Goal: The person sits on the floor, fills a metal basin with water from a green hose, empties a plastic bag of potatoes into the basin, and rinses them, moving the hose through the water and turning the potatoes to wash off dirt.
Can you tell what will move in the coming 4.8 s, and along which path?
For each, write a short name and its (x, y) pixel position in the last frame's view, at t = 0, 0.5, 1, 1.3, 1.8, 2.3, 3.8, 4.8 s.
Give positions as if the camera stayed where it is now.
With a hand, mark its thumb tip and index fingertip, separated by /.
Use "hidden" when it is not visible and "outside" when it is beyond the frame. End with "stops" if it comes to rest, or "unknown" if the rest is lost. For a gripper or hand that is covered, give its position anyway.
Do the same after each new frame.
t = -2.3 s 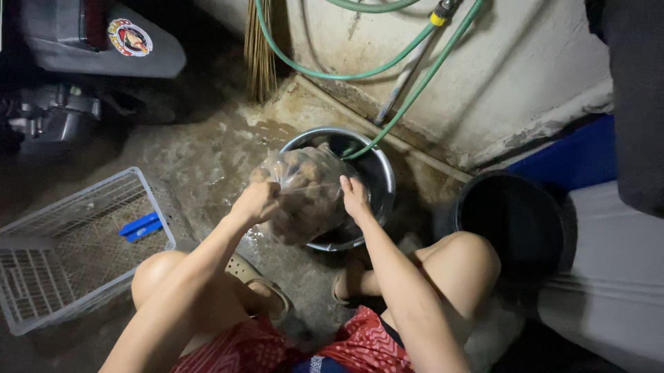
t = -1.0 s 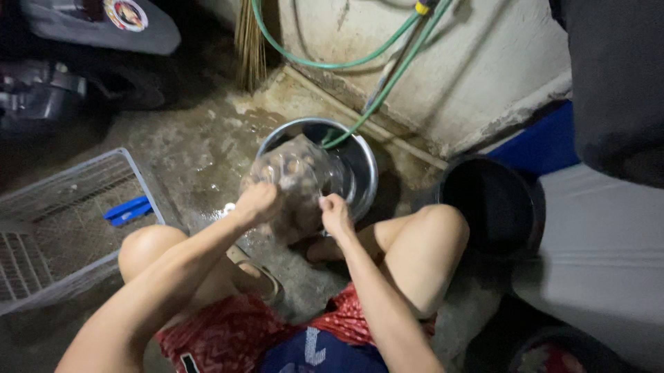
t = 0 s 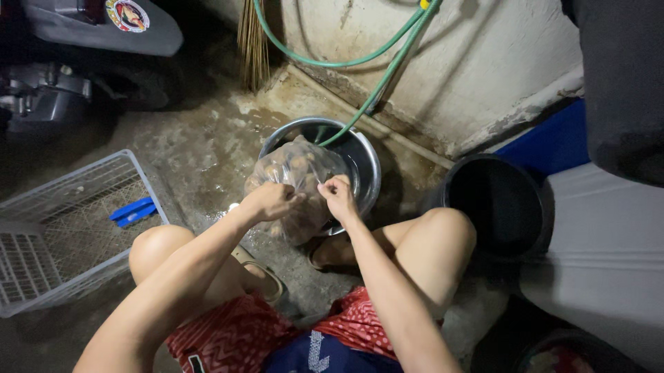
left hand: (299, 198)/(287, 201) (300, 193)/(292, 199) (302, 197)/(292, 203) (303, 196)/(293, 203) (301, 198)/(293, 203) (298, 201)/(293, 205) (300, 201)/(293, 208) (287, 209)/(280, 213)
right hand: (314, 180)/(321, 184) (332, 219)/(337, 220) (333, 229)/(337, 226) (333, 179)/(344, 183) (329, 184)/(335, 183) (421, 151)/(416, 149) (343, 180)/(347, 181) (346, 187)/(349, 178)

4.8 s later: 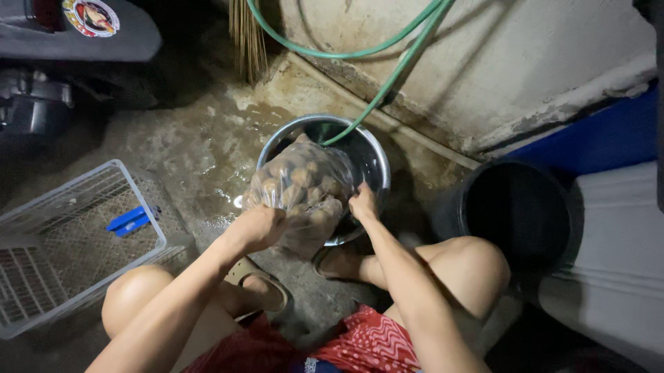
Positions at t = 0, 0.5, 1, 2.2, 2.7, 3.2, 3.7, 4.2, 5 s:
clear plastic bag of potatoes: (301, 193) (300, 192) (297, 193) (311, 188) (308, 186) (308, 188) (309, 189) (307, 189) (318, 182)
left hand: (286, 222)/(279, 225) (285, 218)/(278, 221) (283, 220)/(279, 224) (306, 194)/(301, 199) (328, 171)/(321, 173) (318, 171)/(311, 180) (328, 156)/(321, 161) (326, 177)/(320, 173) (340, 181)/(339, 156)
right hand: (351, 191)/(354, 181) (350, 182)/(351, 180) (340, 172)/(341, 171) (351, 206)/(353, 202) (345, 205)/(358, 198) (331, 210)/(333, 211) (341, 206)/(352, 215) (335, 204)/(344, 213) (346, 192)/(364, 187)

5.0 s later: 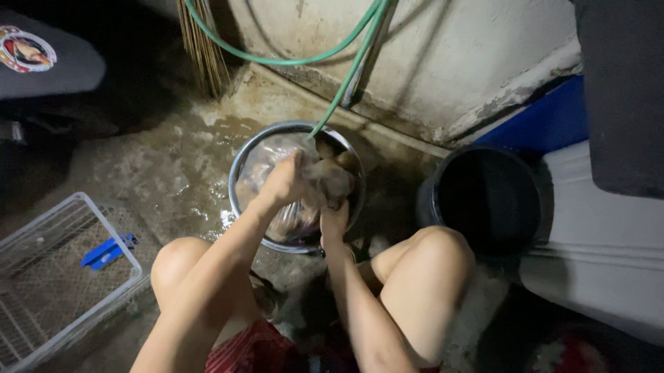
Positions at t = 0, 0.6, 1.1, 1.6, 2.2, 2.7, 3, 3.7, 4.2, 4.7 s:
clear plastic bag of potatoes: (290, 190) (281, 193) stops
left hand: (310, 187)/(306, 161) (282, 181)/(292, 166) (293, 171)/(298, 157) (283, 189)/(284, 174) (274, 213)/(253, 193) (277, 192)/(275, 189) (277, 185)/(279, 175) (286, 187)/(284, 184) (277, 187)/(271, 176) (294, 199)/(288, 186)
right hand: (321, 196)/(339, 189) (317, 201)/(329, 192) (306, 207)/(323, 207) (306, 196)/(338, 190) (278, 234)/(304, 221) (283, 230)/(310, 210) (298, 201)/(316, 195) (302, 188)/(312, 188) (278, 218)/(295, 203) (283, 228)/(296, 212)

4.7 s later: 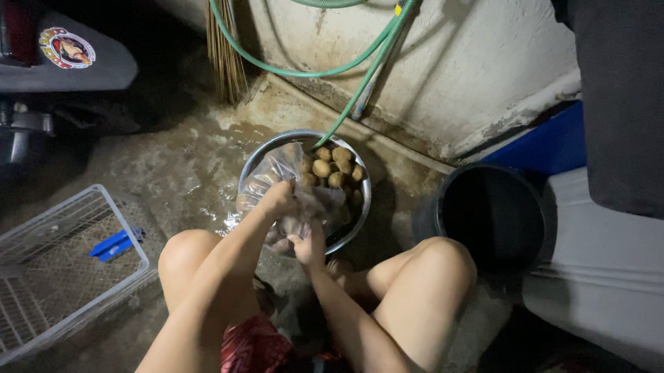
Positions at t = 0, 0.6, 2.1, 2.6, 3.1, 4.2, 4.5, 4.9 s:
clear plastic bag of potatoes: (288, 199) (285, 203) (257, 222) (258, 210) (254, 217) stops
left hand: (301, 206)/(296, 192) (292, 206)/(284, 203) (265, 171)/(265, 173) (285, 181)/(274, 182) (284, 194)/(276, 187) (278, 188)/(272, 186) (266, 165)/(260, 170) (272, 160)/(268, 167)
right hand: (289, 233)/(302, 218) (288, 233)/(303, 230) (274, 217)/(278, 220) (271, 216)/(300, 203) (270, 218)/(299, 197) (285, 219)/(288, 215) (271, 226)/(271, 223) (278, 217)/(291, 206)

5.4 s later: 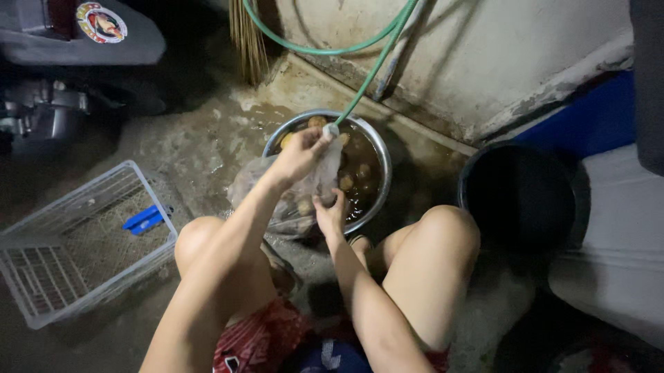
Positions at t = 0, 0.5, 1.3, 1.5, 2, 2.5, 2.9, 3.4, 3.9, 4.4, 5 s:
clear plastic bag of potatoes: (288, 191) (285, 195) (281, 201) (273, 195) (277, 200) (270, 189) (268, 175) (189, 148) (170, 154) (169, 163) (156, 161)
left hand: (331, 138)/(334, 139) (298, 193)/(299, 185) (281, 169)/(283, 174) (267, 157)/(269, 166) (297, 165)/(297, 170) (233, 160)/(231, 172) (195, 124)/(205, 135) (70, 75)/(90, 91) (104, 143)/(111, 155) (109, 162)/(91, 153) (228, 122)/(222, 111)
right hand: (310, 193)/(334, 183) (320, 194)/(337, 191) (307, 207)/(317, 187) (305, 206)/(309, 190) (297, 207)/(310, 184) (304, 199)/(317, 185) (352, 179)/(362, 167) (428, 164)/(433, 151) (384, 175)/(386, 163) (392, 184)/(388, 165) (328, 112)/(329, 112)

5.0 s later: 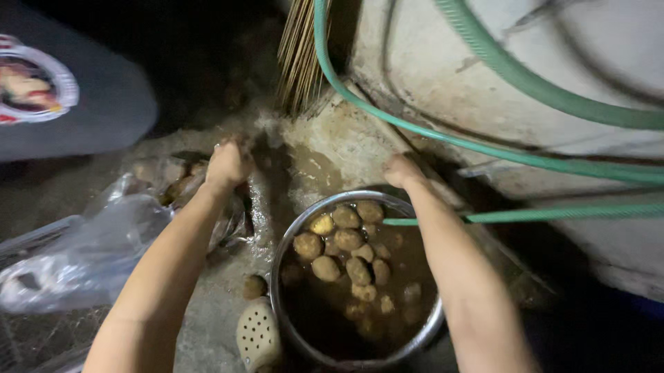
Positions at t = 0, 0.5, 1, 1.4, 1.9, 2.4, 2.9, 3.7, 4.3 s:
green hose: (539, 213) (539, 213) (539, 213) (539, 213) (539, 213) (539, 213) (643, 192) outside hidden
small brown potato: hidden hidden (246, 121) (331, 281) hidden hidden hidden hidden hidden
small brown potato: (254, 286) (254, 286) (254, 286) (254, 286) (250, 277) (246, 268) hidden hidden hidden
small brown potato: hidden hidden (375, 177) (409, 260) hidden hidden hidden hidden hidden
left hand: (249, 155)/(245, 135) (255, 118)/(237, 82) (264, 136)/(248, 111) (334, 276)/(341, 243) (255, 283)/(246, 253) (264, 271)/(243, 250) (322, 294)/(303, 259) (348, 321)/(341, 280) (336, 299)/(341, 284)
right hand: (382, 171)/(383, 168) (393, 198)/(409, 188) (368, 193)/(388, 169) (405, 277)/(420, 238) (438, 363)/(450, 301) (457, 279)/(464, 250) (475, 186)/(511, 175) (612, 273)/(564, 271) outside

